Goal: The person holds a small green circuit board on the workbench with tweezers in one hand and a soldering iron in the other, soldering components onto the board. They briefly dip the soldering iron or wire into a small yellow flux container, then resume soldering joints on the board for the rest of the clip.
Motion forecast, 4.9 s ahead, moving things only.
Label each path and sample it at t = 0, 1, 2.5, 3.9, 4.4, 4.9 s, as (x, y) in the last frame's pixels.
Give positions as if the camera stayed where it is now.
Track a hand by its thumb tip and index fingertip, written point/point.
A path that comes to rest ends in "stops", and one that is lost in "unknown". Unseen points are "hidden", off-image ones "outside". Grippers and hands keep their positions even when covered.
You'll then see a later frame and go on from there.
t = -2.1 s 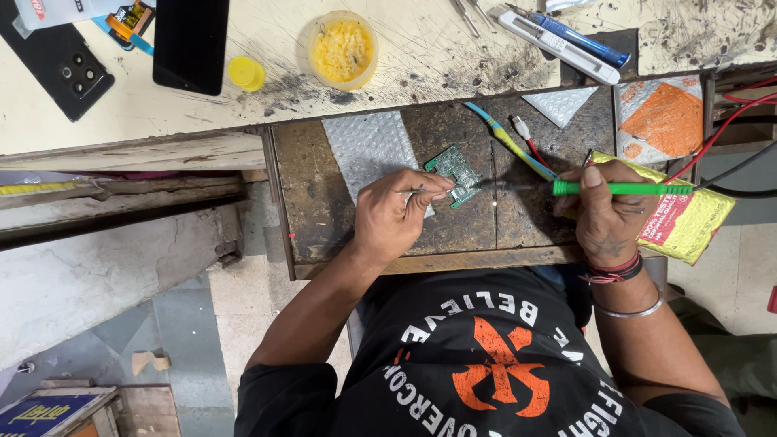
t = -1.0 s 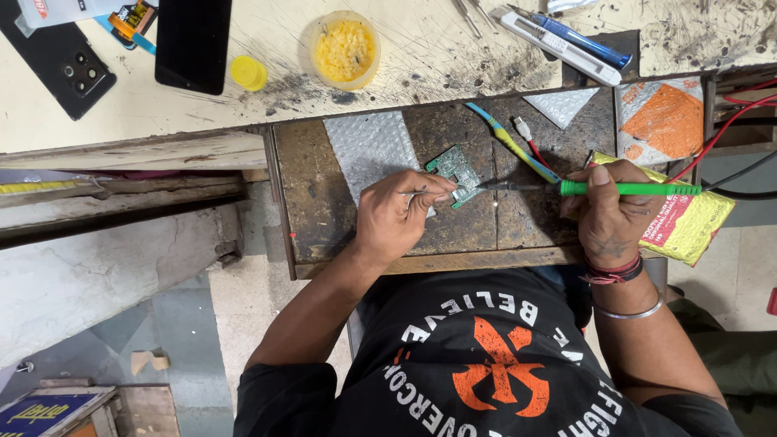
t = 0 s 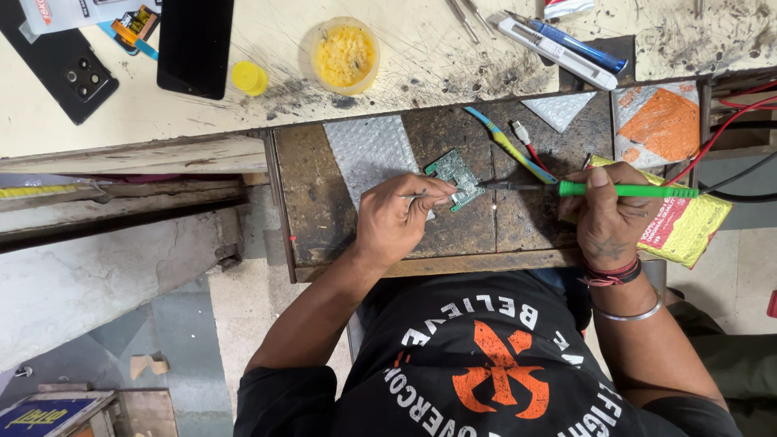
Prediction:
green-handled soldering iron: (588, 189) (584, 188) (584, 191) (661, 187) outside hidden
metal tweezers: (427, 197) (427, 194) (426, 194) (424, 181) stops
left hand: (442, 190)/(438, 192) (443, 190)/(439, 192) (440, 190)/(438, 190) (434, 180)/(432, 178) stops
right hand: (600, 170)/(580, 190) (595, 170)/(578, 184) (592, 171)/(576, 189) (692, 178)/(662, 177) unknown

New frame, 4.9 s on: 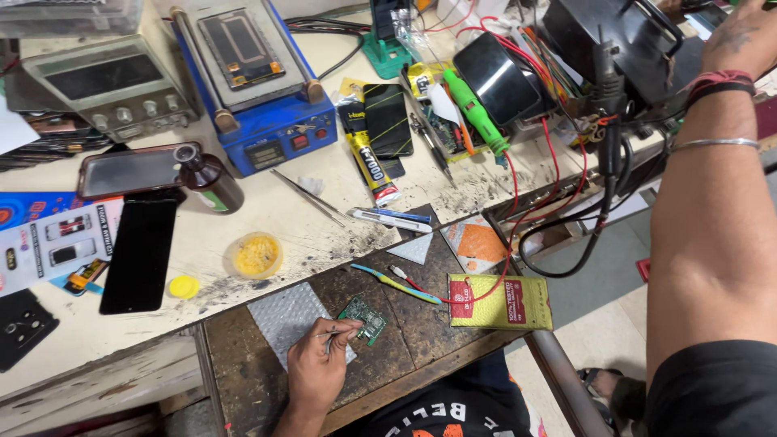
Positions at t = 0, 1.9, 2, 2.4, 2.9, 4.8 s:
metal tweezers: (342, 331) (345, 329) (343, 329) (339, 331) (337, 333) (347, 348)
left hand: (349, 330)/(347, 327) (357, 327)/(350, 327) (357, 326)/(350, 327) (347, 328)/(347, 327) (346, 330)/(343, 329) (353, 341)/(352, 347)

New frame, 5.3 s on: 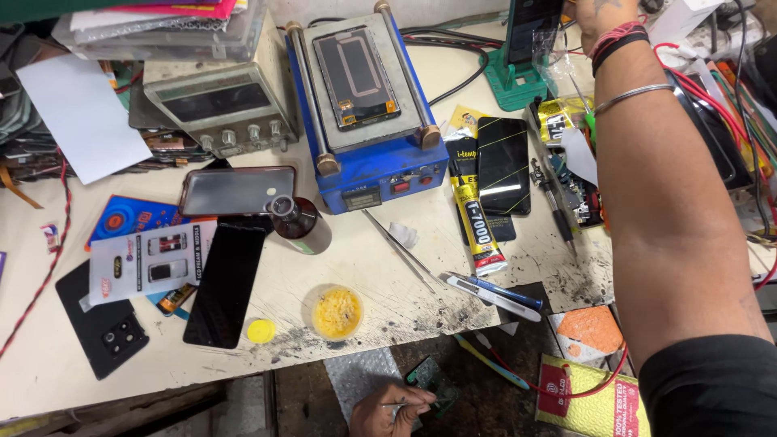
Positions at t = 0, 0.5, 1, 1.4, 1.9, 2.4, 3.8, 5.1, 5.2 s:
green-handled soldering iron: hidden hidden hidden outside outside (666, 376) (538, 408) (514, 387) (519, 386)
metal tweezers: (410, 404) (410, 392) (404, 376) (403, 373) (408, 374) (413, 377) (397, 409) (383, 388) (391, 392)
small green circuit board: (432, 388) (432, 376) (428, 371) (426, 372) (429, 372) (432, 374) (430, 382) stops
left hand: (415, 397)/(415, 400) (416, 387)/(414, 390) (416, 376)/(412, 373) (416, 374)/(413, 373) (422, 377)/(416, 375) (424, 376)/(418, 375) (409, 398)/(407, 398) (405, 383)/(399, 384) (407, 386)/(404, 385)

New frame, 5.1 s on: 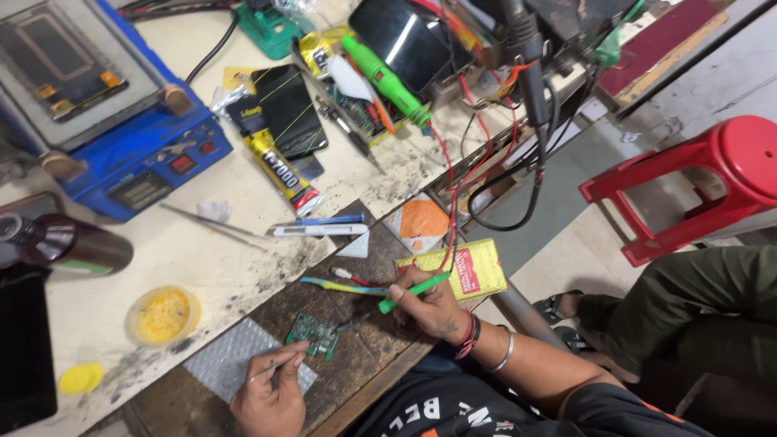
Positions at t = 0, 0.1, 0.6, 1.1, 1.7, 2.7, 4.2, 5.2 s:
green-handled soldering iron: (395, 301) (399, 298) (422, 292) stops
metal tweezers: (277, 365) (285, 364) (299, 360) stops
right hand: (397, 289)/(398, 299) (401, 289)/(400, 299) (420, 278)/(423, 288) (421, 276)/(426, 286) (421, 274)/(426, 286) (419, 275)/(421, 282) (419, 274)/(421, 281) (417, 282)/(420, 288)

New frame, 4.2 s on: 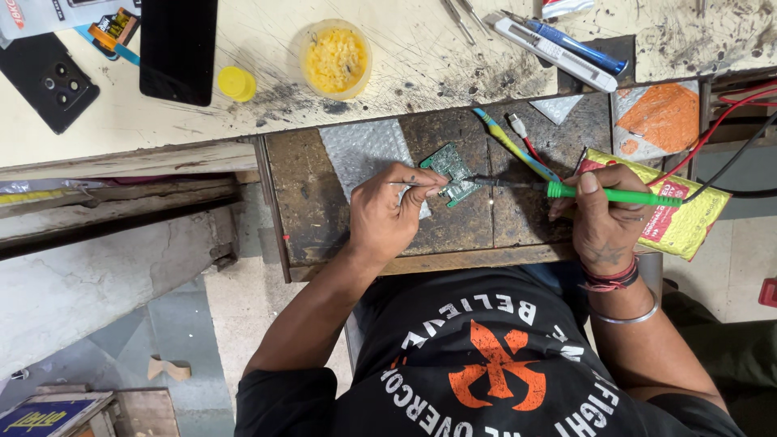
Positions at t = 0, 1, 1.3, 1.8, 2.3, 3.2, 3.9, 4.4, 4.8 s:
green-handled soldering iron: (575, 192) (572, 196) (568, 197) (570, 196) (569, 195) (567, 203) (557, 197) (556, 190) (554, 191)
metal tweezers: (418, 185) (418, 184) (420, 183) (416, 180) (413, 171) stops
left hand: (431, 179)/(427, 180) (432, 180)/(427, 182) (433, 180)/(428, 182) (432, 176)/(427, 175) (435, 171)/(419, 168) stops
right hand: (589, 178)/(582, 186) (584, 186)/(575, 193) (580, 186)/(572, 193) (581, 186)/(574, 191) (580, 187)/(570, 191) (576, 194)/(571, 195) (566, 195)/(561, 192) (559, 187)/(557, 183) (560, 189)/(556, 183)

